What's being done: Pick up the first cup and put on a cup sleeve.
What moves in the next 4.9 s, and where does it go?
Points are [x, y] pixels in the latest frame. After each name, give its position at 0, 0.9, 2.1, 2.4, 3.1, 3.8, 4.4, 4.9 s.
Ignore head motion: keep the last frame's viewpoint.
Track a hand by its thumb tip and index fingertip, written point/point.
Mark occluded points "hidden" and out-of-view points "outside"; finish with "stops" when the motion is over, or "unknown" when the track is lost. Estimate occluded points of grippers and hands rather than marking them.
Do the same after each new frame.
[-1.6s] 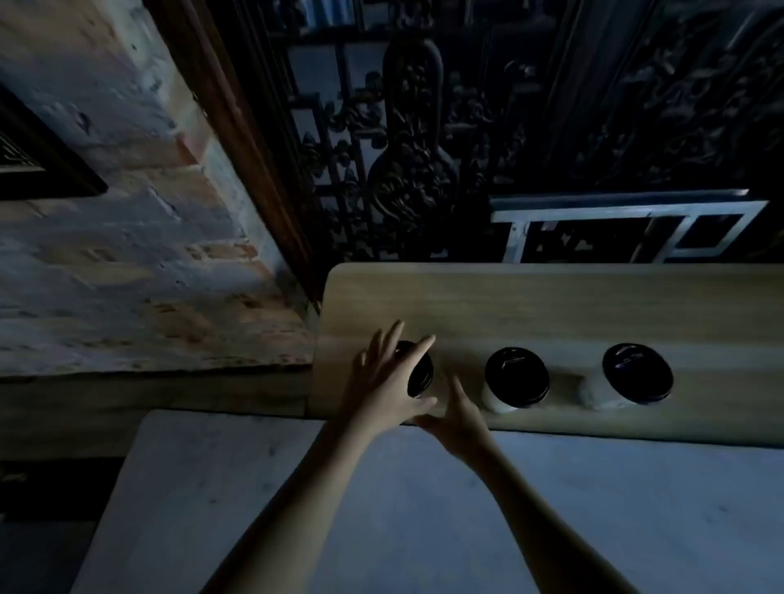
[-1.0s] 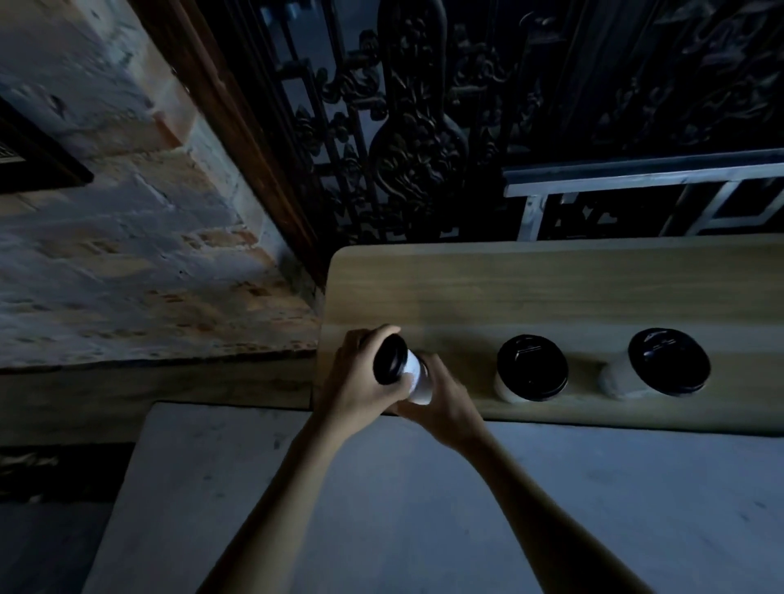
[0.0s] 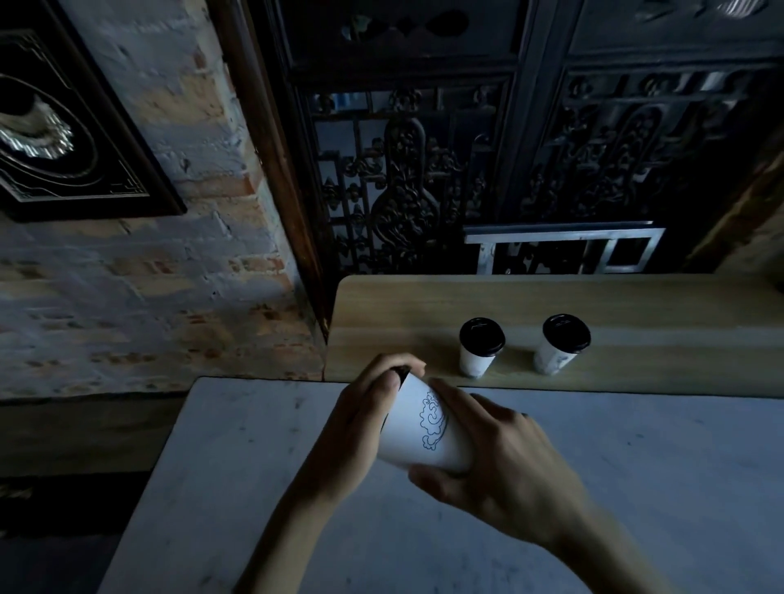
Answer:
white paper cup with black lid: [423, 424] [449, 480] [447, 446] [458, 459] [466, 469] [469, 475] [457, 458] [463, 463]
left hand: [392, 372]/[424, 372] [429, 413]/[454, 406] [439, 369]/[461, 369] [439, 362]/[468, 359] [433, 366]/[473, 350] [437, 367]/[477, 346] [427, 366]/[474, 369] [413, 343]/[462, 331]
right hand: [408, 483]/[420, 374] [433, 518]/[433, 433] [420, 492]/[446, 389] [440, 489]/[446, 408] [463, 461]/[443, 433] [470, 451]/[448, 427] [442, 481]/[441, 398] [467, 470]/[456, 424]

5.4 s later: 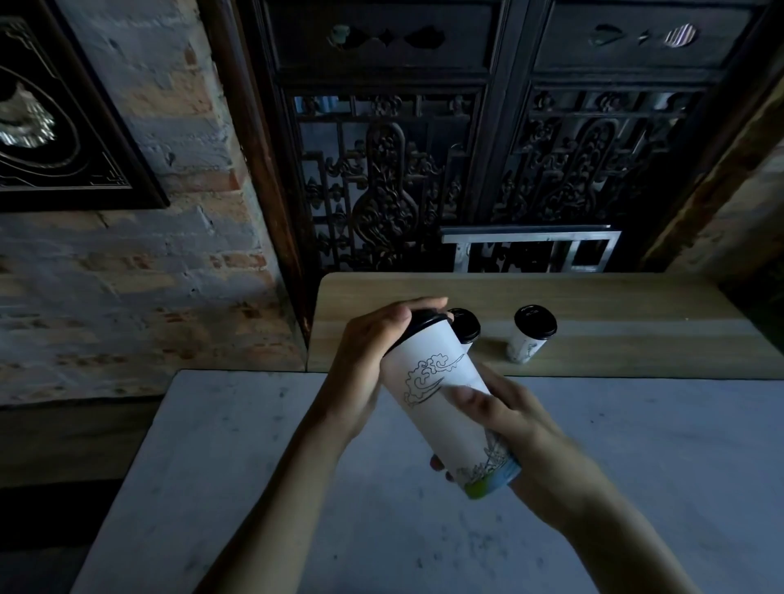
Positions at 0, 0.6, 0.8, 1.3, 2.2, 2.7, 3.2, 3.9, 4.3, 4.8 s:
white paper cup with black lid: [446, 404] [449, 404] [438, 391] [447, 403] [485, 349] [493, 331] [502, 333] stops
left hand: [405, 308]/[441, 302] [409, 306]/[443, 300] [418, 315]/[447, 310] [421, 312]/[450, 311] [444, 332]/[491, 345] [419, 329]/[481, 332] [439, 329]/[506, 353] [435, 332]/[510, 354] [427, 334]/[464, 331] [449, 327]/[479, 335]
right hand: [454, 402]/[427, 372] [457, 387]/[421, 392] [425, 422]/[441, 350] [451, 407]/[441, 356] [501, 323]/[512, 261] [517, 263]/[501, 250] [543, 256]/[498, 250] [542, 251]/[497, 252] [530, 268]/[524, 240] [530, 260]/[499, 258]

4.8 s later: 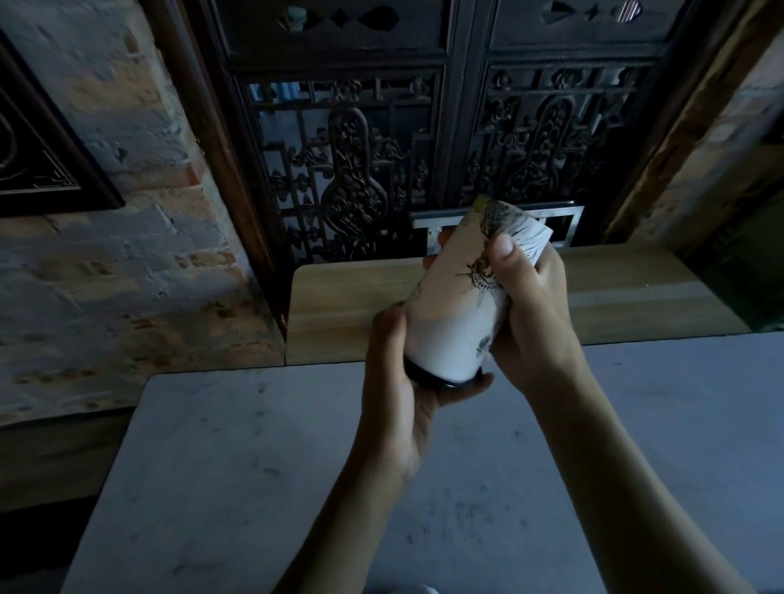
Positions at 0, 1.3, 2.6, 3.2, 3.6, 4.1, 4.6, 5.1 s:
white paper cup with black lid: [466, 296] [464, 296] [404, 307] [389, 358] [357, 394] [352, 433] [351, 445] [361, 454]
left hand: [413, 300]/[446, 308] [404, 307]/[467, 321] [399, 322]/[387, 304] [356, 353]/[369, 336] [327, 395]/[333, 382] [324, 428]/[332, 418] [325, 441]/[333, 431] [318, 430]/[318, 425]
right hand: [481, 224]/[459, 229] [478, 221]/[455, 231] [401, 341]/[400, 292] [415, 336]/[396, 325] [376, 367]/[360, 373] [371, 407]/[358, 416] [370, 419]/[359, 427] [373, 414]/[372, 434]

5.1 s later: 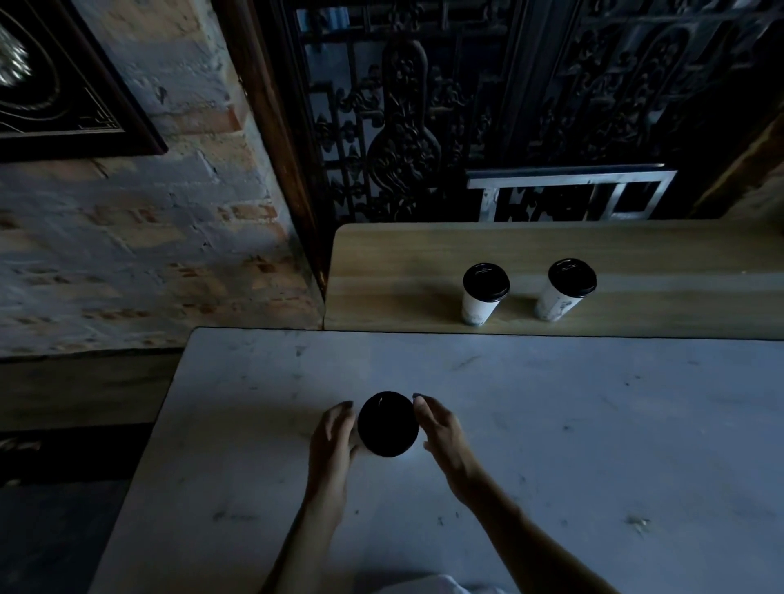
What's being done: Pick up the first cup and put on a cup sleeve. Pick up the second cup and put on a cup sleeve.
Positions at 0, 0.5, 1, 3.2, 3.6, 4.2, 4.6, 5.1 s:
white paper cup with black lid: [483, 293] [483, 293] [483, 293] [524, 373] [525, 395] [574, 433] [541, 375] [555, 399]
left hand: [354, 408]/[355, 400] [423, 347]/[402, 325] [490, 303]/[471, 277] unknown
right hand: [413, 398]/[410, 415] [482, 364]/[502, 339] [489, 322]/[513, 294] [496, 417]/[525, 321] [500, 453]/[522, 328] [592, 475]/[544, 412] [525, 431]/[545, 312] [593, 388]/[527, 360]

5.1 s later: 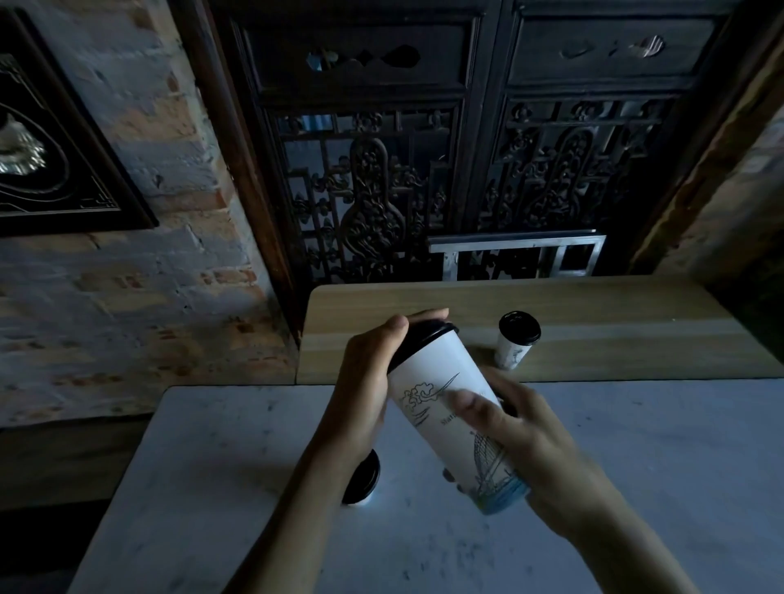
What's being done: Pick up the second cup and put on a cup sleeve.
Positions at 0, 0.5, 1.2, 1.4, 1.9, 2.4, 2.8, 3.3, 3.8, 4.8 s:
white paper cup with black lid: [452, 413] [444, 411] [447, 404] [438, 392] [444, 403] [450, 403] [460, 350] [505, 320] [519, 331] [505, 318]
left hand: [401, 314]/[442, 311] [392, 311]/[433, 315] [398, 307]/[430, 315] [405, 304]/[436, 317] [401, 301]/[432, 313] [412, 314]/[438, 308] [412, 328]/[414, 304] [506, 386]/[458, 315] [481, 369]/[480, 324] [461, 347]/[469, 322]
right hand: [462, 396]/[431, 383] [449, 405]/[430, 380] [457, 403]/[434, 359] [433, 408]/[447, 345] [453, 398]/[436, 372] [454, 400]/[446, 361] [511, 342]/[493, 305] [523, 288]/[516, 273] [549, 279]/[500, 267] [515, 271]/[507, 270]

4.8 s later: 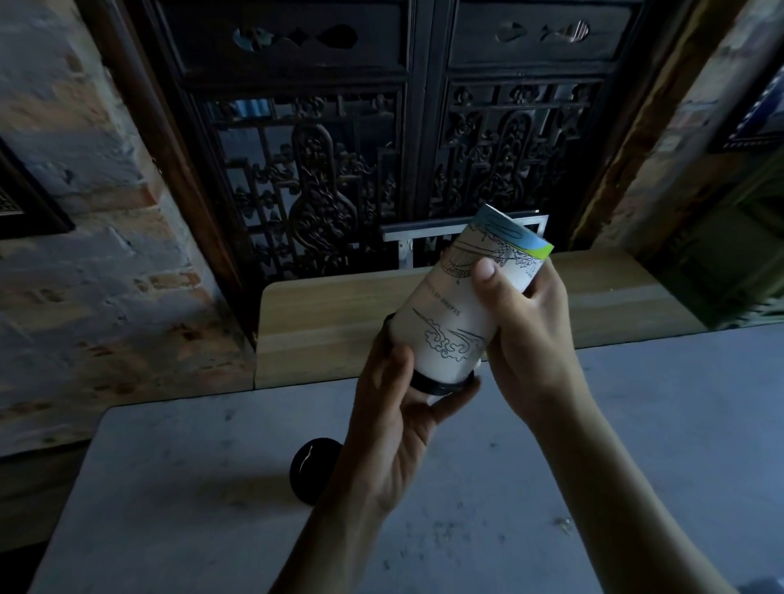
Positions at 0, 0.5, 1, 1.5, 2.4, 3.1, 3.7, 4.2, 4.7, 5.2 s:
white paper cup with black lid: [466, 300] [464, 306] [459, 308] [454, 302] [463, 302] [463, 298] [458, 299] [431, 324] [425, 348] [441, 374]
left hand: [424, 334]/[430, 308] [416, 330]/[435, 311] [396, 330]/[440, 330] [430, 349]/[413, 301] [424, 341]/[431, 311] [443, 353]/[434, 306] [433, 342]/[427, 303] [437, 364]/[398, 316] [411, 340]/[402, 320] [408, 374]/[412, 361]
right hand: [473, 250]/[463, 252] [480, 253]/[449, 258] [479, 254]/[448, 251] [475, 246]/[460, 244] [477, 254]/[450, 251] [466, 254]/[459, 244] [466, 254]/[454, 245] [454, 305]/[447, 272] [437, 338]/[433, 304] [473, 359]/[447, 351]

